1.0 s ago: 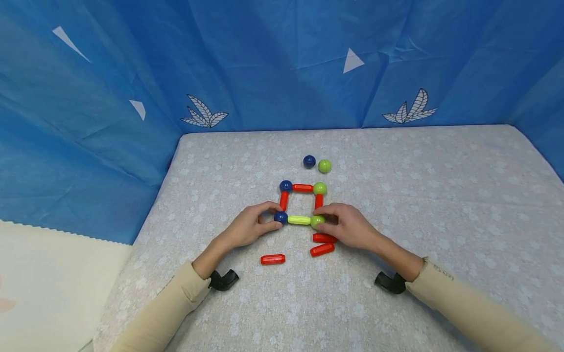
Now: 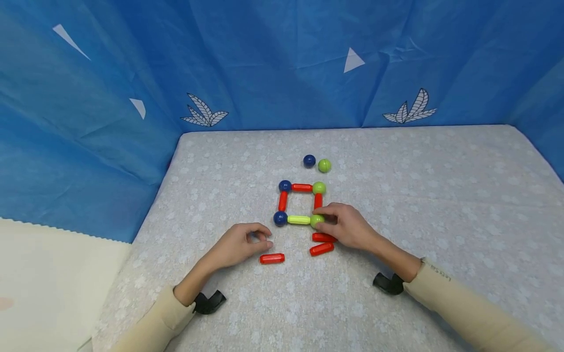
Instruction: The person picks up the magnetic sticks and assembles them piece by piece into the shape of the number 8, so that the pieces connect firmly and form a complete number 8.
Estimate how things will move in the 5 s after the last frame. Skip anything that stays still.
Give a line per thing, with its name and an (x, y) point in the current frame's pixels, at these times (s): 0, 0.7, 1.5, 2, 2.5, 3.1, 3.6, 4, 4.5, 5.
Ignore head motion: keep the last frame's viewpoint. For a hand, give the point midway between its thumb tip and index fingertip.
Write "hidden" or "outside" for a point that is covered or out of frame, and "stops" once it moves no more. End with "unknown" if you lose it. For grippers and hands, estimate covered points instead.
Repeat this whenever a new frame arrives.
red magnetic stick: (272, 258) (273, 256) (272, 242) (274, 239) (274, 236) (280, 236) stops
left hand: (271, 244) (274, 263) (269, 242) (272, 239) (272, 235) (277, 237) (281, 238) (281, 238) (279, 222) (301, 159)

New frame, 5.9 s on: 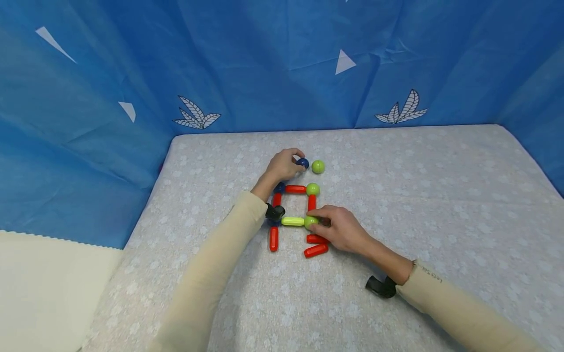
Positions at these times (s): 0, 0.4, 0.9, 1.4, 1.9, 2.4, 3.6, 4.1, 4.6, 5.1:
blue magnetic ball: (303, 164) (303, 165) (302, 168) (293, 196) (282, 235) (274, 257) stops
left hand: (305, 162) (305, 163) (304, 166) (292, 196) (280, 236) (274, 259) (269, 261) stops
right hand: (308, 225) (308, 225) (308, 225) (308, 225) (308, 224) (308, 224) (308, 225) (308, 225) (308, 225) (316, 245)

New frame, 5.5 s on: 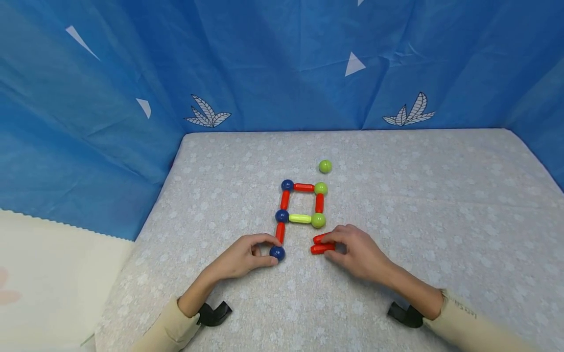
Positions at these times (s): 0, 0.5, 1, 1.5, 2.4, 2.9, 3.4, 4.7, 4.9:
red magnetic stick: (323, 248) (324, 250) (306, 254) (298, 258) stops
green magnetic ball: (325, 166) (325, 166) (325, 166) (325, 166) (325, 166) (325, 166) (325, 166) (313, 172) (306, 190)
right hand: (323, 252) (323, 254) (308, 259) (298, 262) (299, 263) (320, 200) (329, 162) (313, 173) (305, 191)

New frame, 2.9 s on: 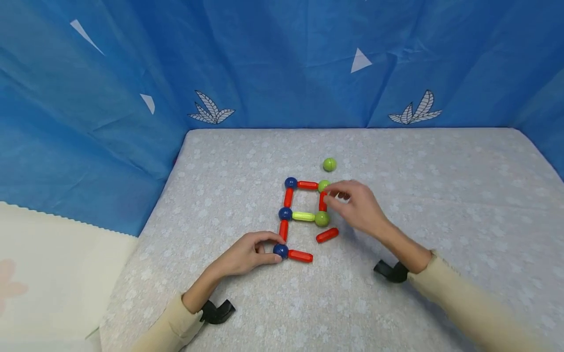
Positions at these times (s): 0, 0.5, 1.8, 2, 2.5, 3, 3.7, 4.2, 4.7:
green magnetic ball: (330, 164) (330, 164) (317, 171) (310, 188) (308, 237) (317, 252) (323, 258) stops
right hand: (324, 199) (334, 161) (318, 171) (309, 189) (307, 242) (315, 257) (322, 262) stops

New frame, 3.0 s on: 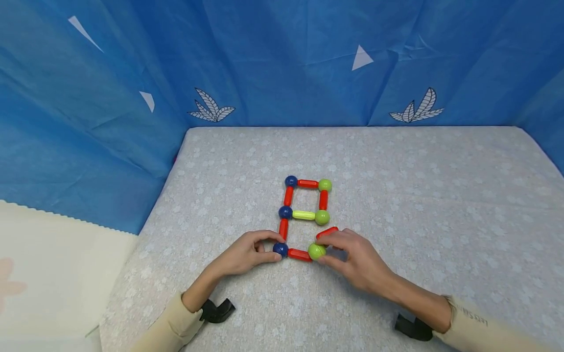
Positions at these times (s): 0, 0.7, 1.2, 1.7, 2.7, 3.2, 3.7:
right hand: (315, 257) (322, 262) (320, 263) (320, 261) (325, 242) (323, 243) unknown

